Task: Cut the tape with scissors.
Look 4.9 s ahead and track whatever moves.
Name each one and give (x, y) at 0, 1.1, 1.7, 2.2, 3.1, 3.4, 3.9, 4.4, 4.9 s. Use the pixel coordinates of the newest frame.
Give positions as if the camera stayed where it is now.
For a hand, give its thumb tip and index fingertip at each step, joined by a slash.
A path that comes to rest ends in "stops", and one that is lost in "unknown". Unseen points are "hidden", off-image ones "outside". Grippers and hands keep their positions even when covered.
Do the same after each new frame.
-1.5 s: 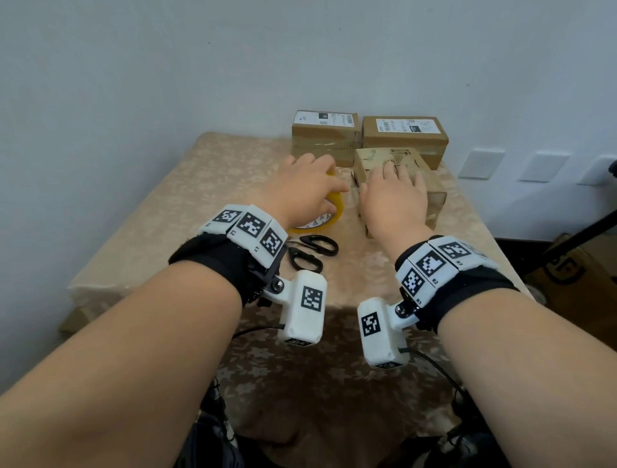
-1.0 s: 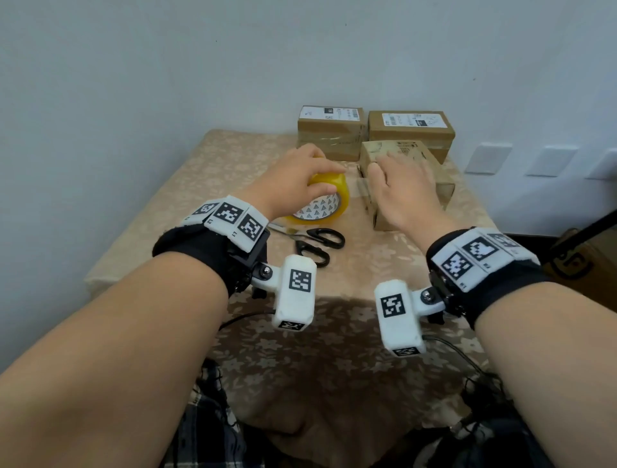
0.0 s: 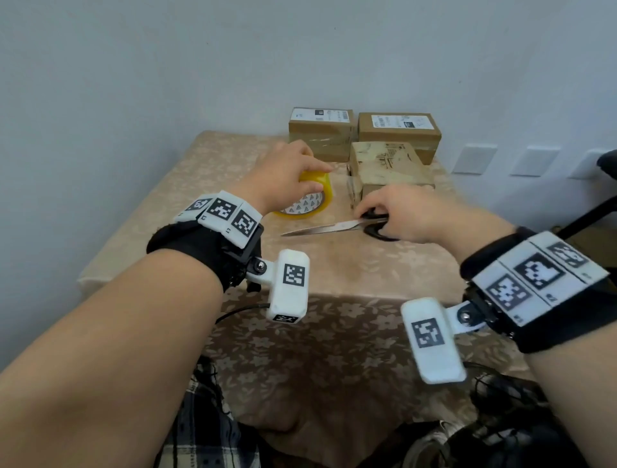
yellow tape roll: (305, 197) (312, 202) (309, 212) (319, 223) (324, 218) (322, 219) (320, 223) (313, 224) (310, 225)
black-handled scissors: (353, 225) (386, 142) (396, 222) (418, 245) (389, 221) (391, 220) (389, 221) (385, 221) (379, 222)
left hand: (322, 183)/(332, 165) (332, 180)/(336, 168) (337, 189)/(330, 178) (343, 202)/(333, 191) (339, 184)/(334, 186) (338, 182)/(332, 182) (335, 187)/(333, 193) (330, 184)/(328, 187) (328, 182)/(327, 188)
right hand: (370, 225)/(352, 218) (369, 159)/(387, 151) (378, 214)/(384, 233) (392, 228)/(406, 271) (364, 203)/(374, 233) (366, 202)/(377, 231) (365, 198)/(375, 233) (364, 194)/(363, 234) (361, 204)/(364, 240)

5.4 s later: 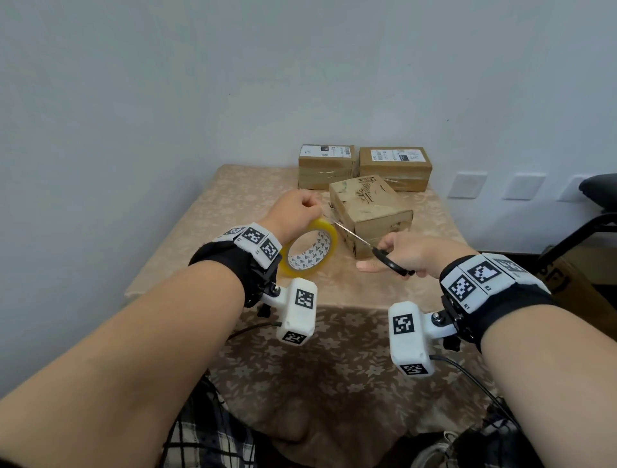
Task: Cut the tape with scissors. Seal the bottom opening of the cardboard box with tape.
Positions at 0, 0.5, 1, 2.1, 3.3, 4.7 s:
yellow tape roll: (308, 248) (301, 248) (300, 245) (305, 227) (327, 229) (336, 237)
black-handled scissors: (374, 250) (374, 247) (355, 254) (325, 252) stops
left hand: (318, 208)/(319, 212) (309, 205)/(308, 211) (307, 203)/(308, 209) (313, 193)/(312, 199) (338, 189)/(341, 195) (355, 206)/(352, 203)
right hand: (353, 264)/(378, 265) (380, 264)/(381, 250) (348, 270)/(379, 271) (350, 213)/(357, 198) (347, 194)/(352, 194) (366, 184)/(368, 189)

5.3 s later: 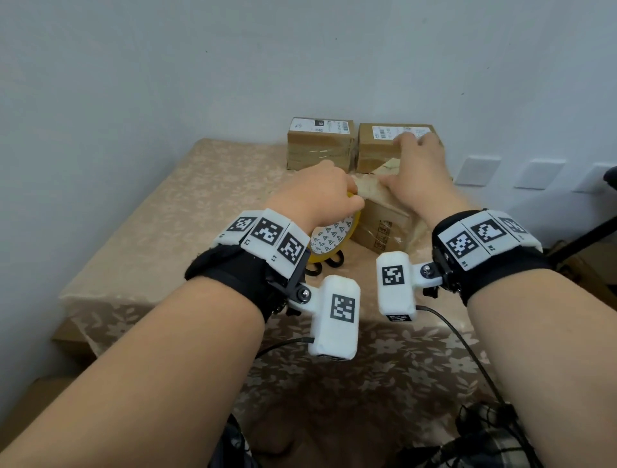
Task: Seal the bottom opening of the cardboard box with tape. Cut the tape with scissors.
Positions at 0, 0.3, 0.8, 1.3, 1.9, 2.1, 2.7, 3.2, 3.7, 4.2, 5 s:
yellow tape roll: (332, 232) (331, 226) (309, 213) (307, 219) (309, 208) (308, 205) (310, 204) (310, 205) (314, 215) (305, 223) (295, 231)
black-handled scissors: (325, 262) (325, 262) (325, 262) (325, 262) (325, 262) (325, 262) (304, 259) (407, 237) (352, 153) (352, 164) (409, 209)
left hand: (359, 192)/(359, 192) (356, 195)/(355, 181) (337, 193)/(328, 176) (337, 195)/(330, 171) (321, 200)/(317, 163) (321, 195)/(316, 160) (320, 196)/(317, 157) (322, 194)/(315, 156) (326, 200)/(316, 165) (315, 202)/(320, 176) (325, 187)/(304, 187)
right hand: (377, 172)/(387, 143) (358, 193)/(348, 175) (357, 197)/(358, 167) (346, 178)/(348, 182) (346, 185)/(351, 163) (351, 171)/(347, 177) (307, 256)/(321, 242) (433, 234)/(413, 228) (355, 177)/(374, 161) (357, 183)/(373, 164) (357, 210)/(379, 225)

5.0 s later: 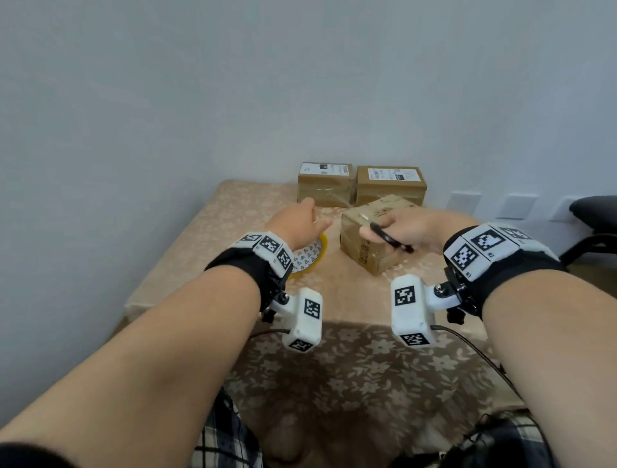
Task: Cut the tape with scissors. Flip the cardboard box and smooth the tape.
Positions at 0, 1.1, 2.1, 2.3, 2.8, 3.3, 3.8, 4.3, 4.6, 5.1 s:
yellow tape roll: (307, 253) (309, 251) (309, 253) (307, 253) (300, 256) (294, 260) (295, 258) (302, 260) (298, 265) (295, 262)
black-handled scissors: (385, 234) (366, 248) (371, 247) (367, 249) (367, 253) (363, 257) (351, 269) stops
left hand: (330, 219)/(313, 219) (321, 226)/(311, 230) (318, 229)/(311, 228) (316, 228)/(310, 228) (315, 225)/(310, 229) (312, 226)/(310, 230) (313, 219)/(313, 225) (323, 222)/(315, 216) (316, 225)/(315, 228) (313, 221)/(312, 224)
right hand: (353, 236)/(372, 248) (342, 242)/(360, 262) (344, 245)/(369, 262) (342, 243)/(364, 269) (345, 255)/(369, 272) (348, 280)/(375, 266) (326, 219)/(330, 219) (329, 218)/(328, 223) (335, 225)/(340, 211) (319, 230)/(318, 225)

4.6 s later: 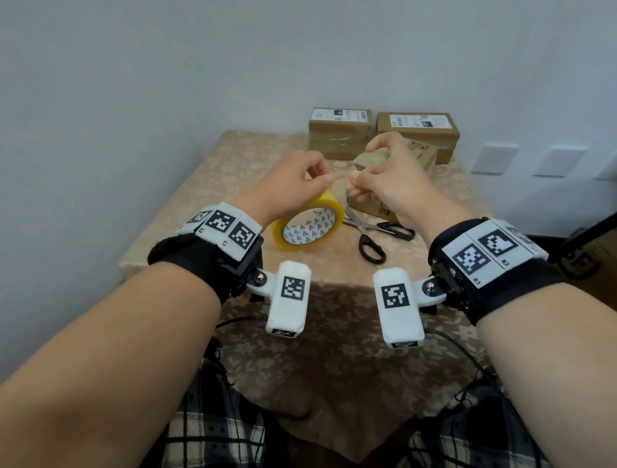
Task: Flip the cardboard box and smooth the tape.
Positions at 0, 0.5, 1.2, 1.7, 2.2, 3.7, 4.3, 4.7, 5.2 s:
yellow tape roll: (308, 221) (306, 218) (289, 185) (254, 198) (254, 198) (254, 198) (254, 198) (254, 198) (268, 207)
printed cardboard box: (393, 177) (393, 177) (393, 177) (393, 177) (391, 170) (390, 165) (364, 160) (362, 170) (359, 173)
left hand: (330, 175)/(329, 179) (326, 170)/(325, 174) (303, 169)/(292, 139) (342, 177)/(333, 166) (354, 170)/(353, 176) (361, 167)/(351, 157) (336, 129)/(328, 136) (333, 159)/(330, 155) (298, 192)/(270, 175)
right hand: (353, 175)/(360, 158) (334, 180)/(333, 174) (372, 165)/(376, 183) (366, 234)/(363, 229) (370, 158)/(366, 161) (396, 164)/(419, 156) (405, 137)/(399, 155) (393, 147)/(402, 129) (375, 140)/(387, 115)

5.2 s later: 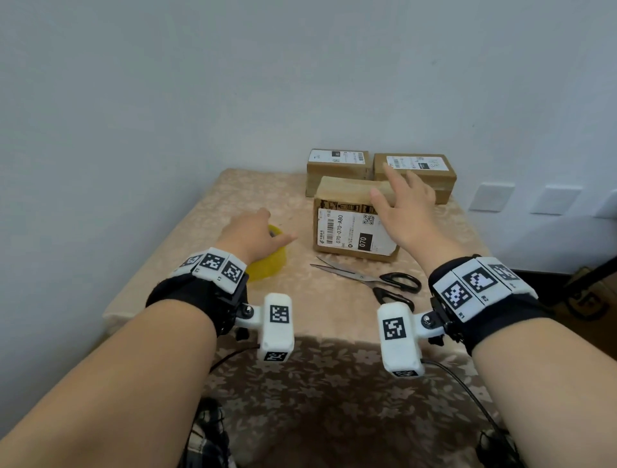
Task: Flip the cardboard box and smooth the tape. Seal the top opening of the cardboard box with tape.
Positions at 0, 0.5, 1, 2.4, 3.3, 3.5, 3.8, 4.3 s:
yellow tape roll: (264, 255) (275, 178) (342, 139) (374, 131) (357, 155) (351, 160) (346, 163) (342, 146)
left hand: (296, 236)/(267, 217) (282, 180)/(268, 149) (340, 138)/(313, 106) (302, 134)/(302, 144) (297, 191)/(298, 188) (300, 199)/(299, 199) (313, 209)/(310, 215) (346, 190)/(336, 174)
right hand: (374, 188)/(385, 162) (364, 187)/(364, 178) (343, 165)/(343, 154) (338, 110)/(374, 110) (328, 131)/(326, 141) (317, 138)/(323, 150) (311, 141)/(318, 153) (319, 129)/(344, 138)

